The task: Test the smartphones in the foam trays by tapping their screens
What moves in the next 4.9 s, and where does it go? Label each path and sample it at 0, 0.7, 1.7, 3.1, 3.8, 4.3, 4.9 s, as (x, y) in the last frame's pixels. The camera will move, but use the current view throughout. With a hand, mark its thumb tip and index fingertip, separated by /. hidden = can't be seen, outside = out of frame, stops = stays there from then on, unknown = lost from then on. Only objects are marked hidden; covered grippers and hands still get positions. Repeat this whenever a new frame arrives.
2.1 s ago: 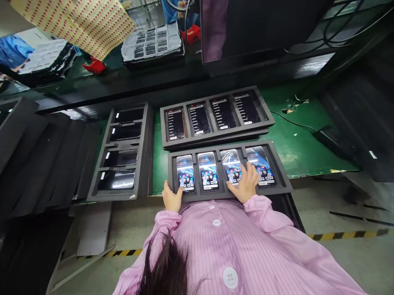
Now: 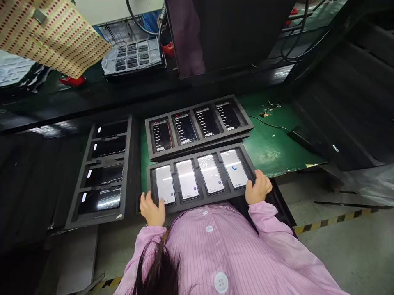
left hand: (161, 199)/(153, 191) (172, 207)/(173, 198) (181, 197)/(183, 191) (158, 194)/(149, 190) stops
right hand: (249, 181)/(251, 172) (219, 194)/(217, 187) (248, 183)/(245, 178) (239, 185)/(235, 181) (245, 184)/(242, 180) (242, 182)/(238, 178) (249, 181)/(245, 179)

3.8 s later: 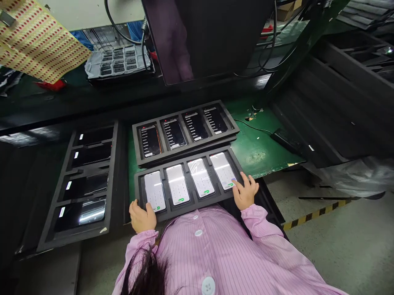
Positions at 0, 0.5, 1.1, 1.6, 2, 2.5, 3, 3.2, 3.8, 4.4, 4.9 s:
left hand: (147, 204)/(135, 199) (147, 203)/(135, 199) (147, 203)/(135, 199) (147, 203)/(135, 200) (147, 204)/(136, 200) (146, 204)/(136, 200) (146, 204)/(136, 200) (146, 204)/(135, 200) (146, 204)/(135, 200) (147, 205)/(137, 201) (153, 205)/(144, 201)
right hand: (234, 186)/(230, 182) (230, 184)/(227, 180) (237, 183)/(234, 181) (232, 185)/(229, 182) (212, 194)/(208, 190) (206, 195)/(203, 192) (206, 192)/(203, 188) (202, 194)/(199, 189) (207, 193)/(205, 191) (214, 190)/(211, 188) (196, 207)/(191, 205)

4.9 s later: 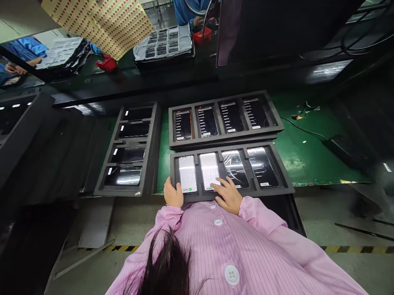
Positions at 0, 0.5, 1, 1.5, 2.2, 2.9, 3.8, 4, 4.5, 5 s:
right hand: (217, 196)/(213, 193) (217, 192)/(215, 192) (217, 190)/(215, 190) (217, 188)/(216, 190) (217, 178)/(216, 171) (217, 179)/(215, 170) (215, 187)/(213, 185) (213, 189)/(210, 186) (209, 188)/(206, 182) (211, 189)/(209, 186)

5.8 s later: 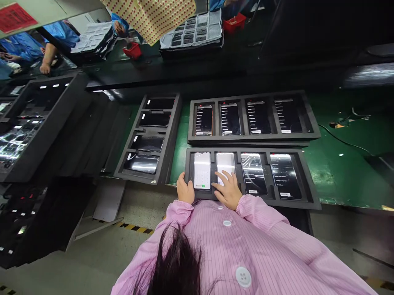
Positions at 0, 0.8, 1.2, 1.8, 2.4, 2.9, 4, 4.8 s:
right hand: (216, 191)/(212, 186) (200, 192)/(199, 185) (204, 186)/(205, 185) (203, 188)/(206, 187) (200, 190)/(201, 186) (221, 182)/(219, 181) (208, 184)/(209, 183) (208, 189)/(207, 188)

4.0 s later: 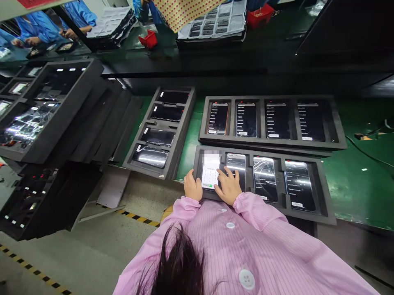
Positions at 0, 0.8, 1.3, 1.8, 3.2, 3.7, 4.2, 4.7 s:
left hand: (196, 179)/(194, 170) (196, 179)/(194, 170) (196, 180)/(194, 170) (196, 180)/(194, 171) (199, 181)/(202, 173) (198, 178)/(198, 169) (197, 177)/(197, 168) (200, 174)/(197, 164)
right hand: (216, 184)/(217, 183) (215, 189)/(214, 188) (210, 189)/(209, 186) (209, 191)/(205, 184) (243, 196)/(242, 196) (260, 195)/(261, 196) (285, 199)/(285, 200) (268, 185)/(267, 178)

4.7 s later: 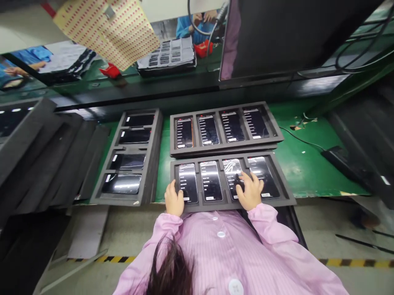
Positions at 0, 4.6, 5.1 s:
gray foam tray with four dark-screen smartphones: (130, 152) (148, 188) (161, 187)
left hand: (178, 191)/(175, 180) (103, 204)/(120, 199) (134, 209)/(140, 199)
right hand: (239, 185)/(237, 179) (172, 194)/(170, 191) (213, 188)/(212, 175)

